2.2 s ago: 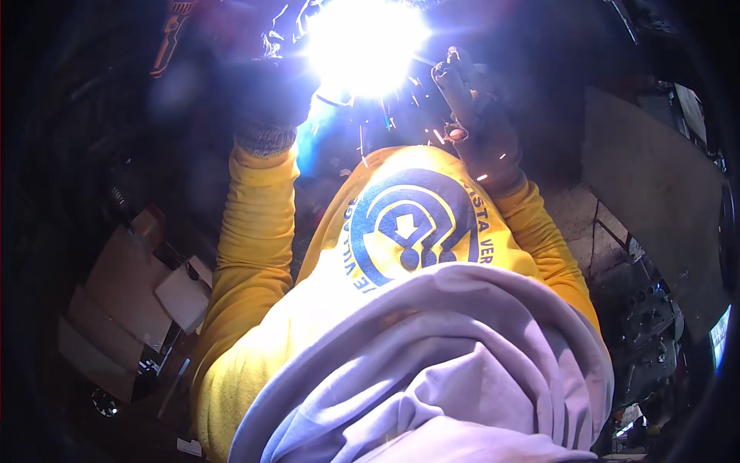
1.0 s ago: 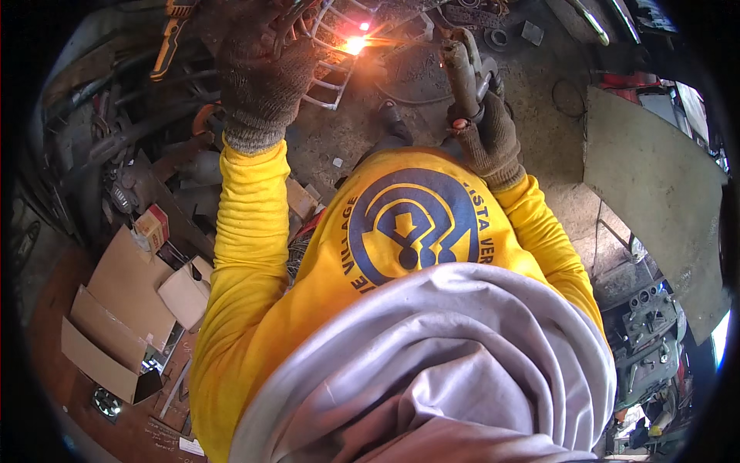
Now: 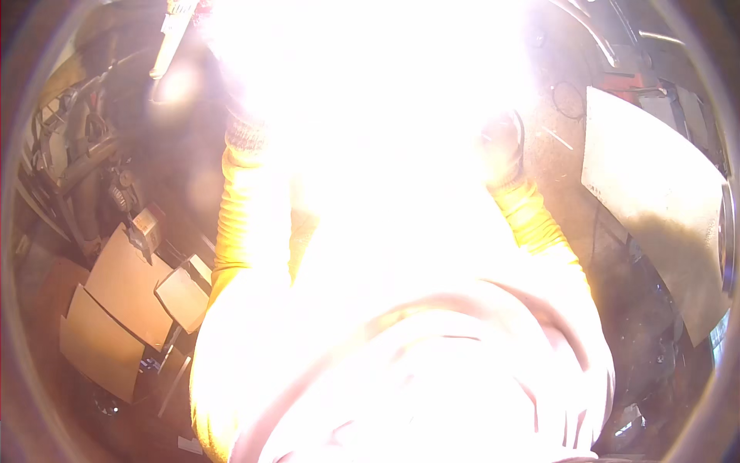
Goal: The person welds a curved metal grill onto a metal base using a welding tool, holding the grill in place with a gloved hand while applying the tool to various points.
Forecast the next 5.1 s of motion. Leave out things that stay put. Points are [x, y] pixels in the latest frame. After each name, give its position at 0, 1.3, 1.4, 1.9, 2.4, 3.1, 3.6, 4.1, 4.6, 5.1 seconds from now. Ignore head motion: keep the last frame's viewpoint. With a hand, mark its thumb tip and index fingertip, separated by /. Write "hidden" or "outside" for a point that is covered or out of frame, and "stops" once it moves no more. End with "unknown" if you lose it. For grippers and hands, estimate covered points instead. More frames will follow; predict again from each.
welding electrode holder: hidden [458, 74] [460, 74] [467, 78] [474, 81] [473, 78] [458, 72] [461, 82] [455, 89] [446, 88]
curved metal grill: hidden hidden hidden hidden [330, 47] [316, 40] [324, 38] [333, 36] [335, 40] [333, 46]
left hand: [287, 44]/[252, 5] [264, 44]/[258, 7] [267, 41]/[258, 6] [273, 36]/[265, 3] [268, 17]/outside [259, 21]/outside [249, 35]/[244, 4] [276, 18]/outside [297, 27]/outside [294, 27]/outside
right hand: [460, 120]/[474, 85] [452, 110]/[459, 81] [449, 111]/[457, 74] [455, 113]/[470, 64] [462, 116]/[474, 84] [462, 118]/[475, 91] [451, 116]/[462, 83] [450, 122]/[466, 90] [446, 128]/[466, 93] [436, 111]/[434, 72]

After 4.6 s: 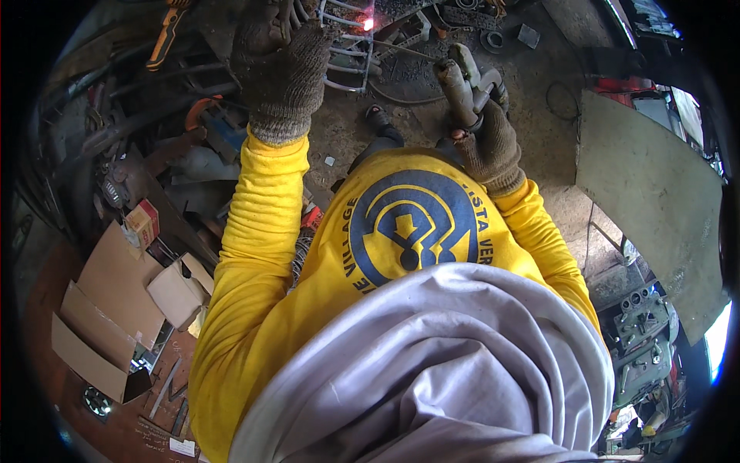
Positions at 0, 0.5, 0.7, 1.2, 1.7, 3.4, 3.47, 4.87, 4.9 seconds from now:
welding electrode holder: [459, 91] [450, 90] [444, 90] [471, 92] [455, 90] [452, 72] [453, 71] [474, 65] [470, 63]
right hand: [449, 130]/[469, 96] [440, 113]/[439, 74] [439, 116]/[433, 81] [448, 120]/[461, 82] [444, 129]/[464, 85] [444, 113]/[456, 75] [444, 114]/[454, 77] [461, 107]/[478, 67] [461, 107]/[475, 68]

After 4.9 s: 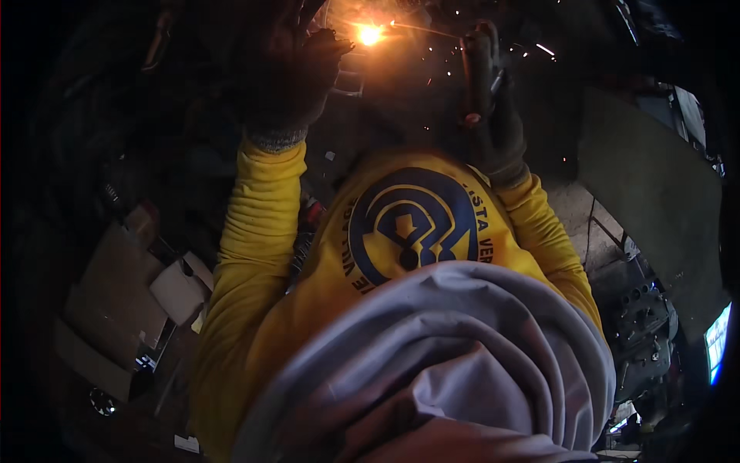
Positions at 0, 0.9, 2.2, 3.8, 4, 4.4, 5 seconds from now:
welding electrode holder: [479, 71] [463, 73] [459, 97] [487, 75] [474, 76] [459, 85] [455, 88]
curved metal grill: [350, 60] [356, 44] [361, 41] hidden [366, 44] [363, 33] hidden
left hand: [315, 33]/outside [327, 36]/outside [359, 25]/outside [219, 44]/outside [298, 38]/outside [327, 28]/outside [328, 31]/outside
right hand: [469, 115]/[483, 75] [461, 117]/[468, 88] [453, 135]/[469, 101] [469, 122]/[478, 76] [470, 122]/[475, 83] [460, 125]/[469, 92] [453, 124]/[456, 89]

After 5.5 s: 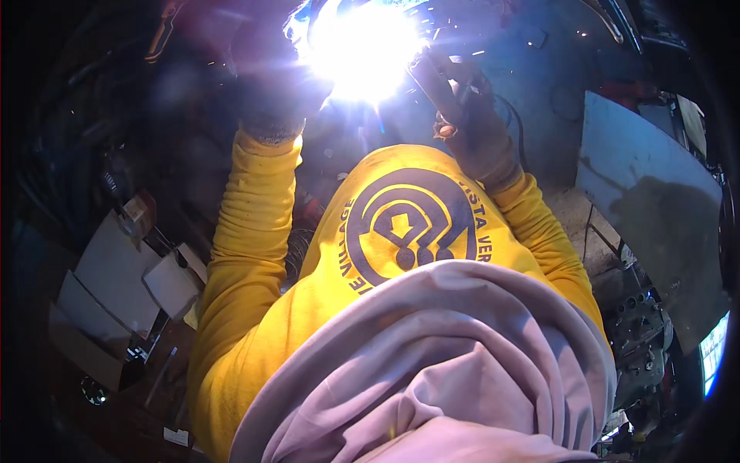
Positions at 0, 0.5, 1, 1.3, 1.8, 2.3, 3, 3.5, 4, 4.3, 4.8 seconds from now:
welding electrode holder: [439, 89] [461, 76] [447, 81] [445, 82] [441, 84] [441, 78] [441, 69] [436, 68] [483, 73] [476, 76] [479, 78]
curved metal grill: hidden hidden [356, 41] hidden hidden hidden [352, 44] [346, 45] [340, 47] [336, 42] [337, 29]
left hand: [310, 34]/outside [308, 36]/outside [317, 32]/outside [306, 36]/outside [284, 36]/outside [236, 48]/[270, 6] [263, 36]/outside [282, 33]/outside [293, 36]/outside [297, 20]/outside [306, 5]/outside
right hand: [441, 124]/[438, 85] [454, 122]/[470, 71] [447, 124]/[453, 90] [448, 123]/[447, 94] [447, 128]/[445, 87] [448, 116]/[456, 75] [447, 115]/[453, 78] [441, 117]/[438, 89] [464, 119]/[472, 86] [469, 121]/[476, 88] [472, 122]/[479, 98]

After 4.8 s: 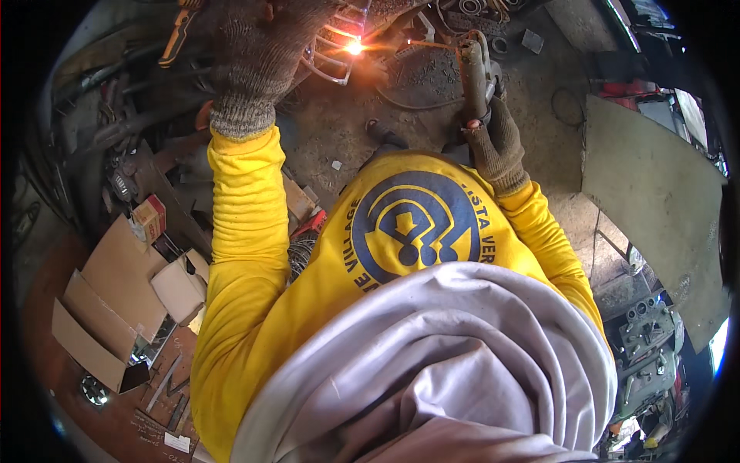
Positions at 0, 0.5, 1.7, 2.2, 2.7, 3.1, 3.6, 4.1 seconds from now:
welding electrode holder: [474, 79] [474, 76] [438, 82] [435, 82] [433, 84] [431, 85] [436, 80] [440, 75]
curved metal grill: [338, 35] [328, 20] [354, 21] [361, 20] [365, 20] [367, 21] [364, 21] [360, 21]
left hand: [309, 14]/outside outside outside outside outside outside [335, 1]/outside outside
right hand: [469, 120]/[475, 98] [471, 117]/[477, 95] [440, 118]/[454, 85] [438, 114]/[453, 84] [439, 113]/[451, 88] [443, 114]/[450, 88] [437, 115]/[445, 84] [437, 113]/[452, 82]

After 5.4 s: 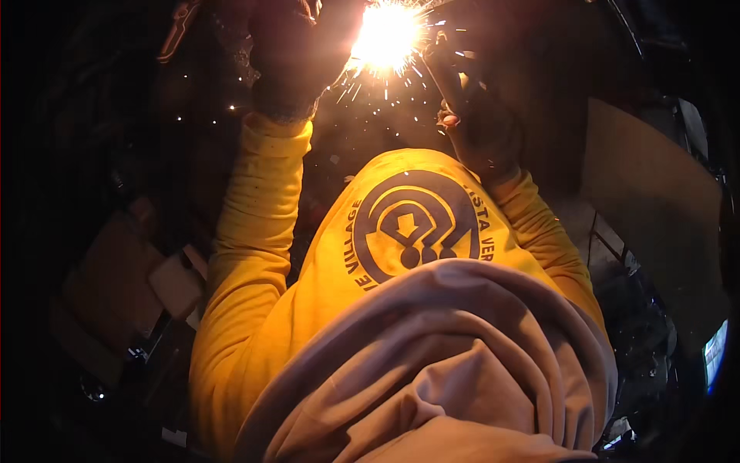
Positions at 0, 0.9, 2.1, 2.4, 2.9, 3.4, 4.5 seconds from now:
right hand: [445, 113]/[446, 80] [438, 113]/[448, 84] [450, 105]/[470, 61] [443, 110]/[452, 72] [435, 114]/[439, 84] [445, 104]/[446, 79] [442, 111]/[451, 79]

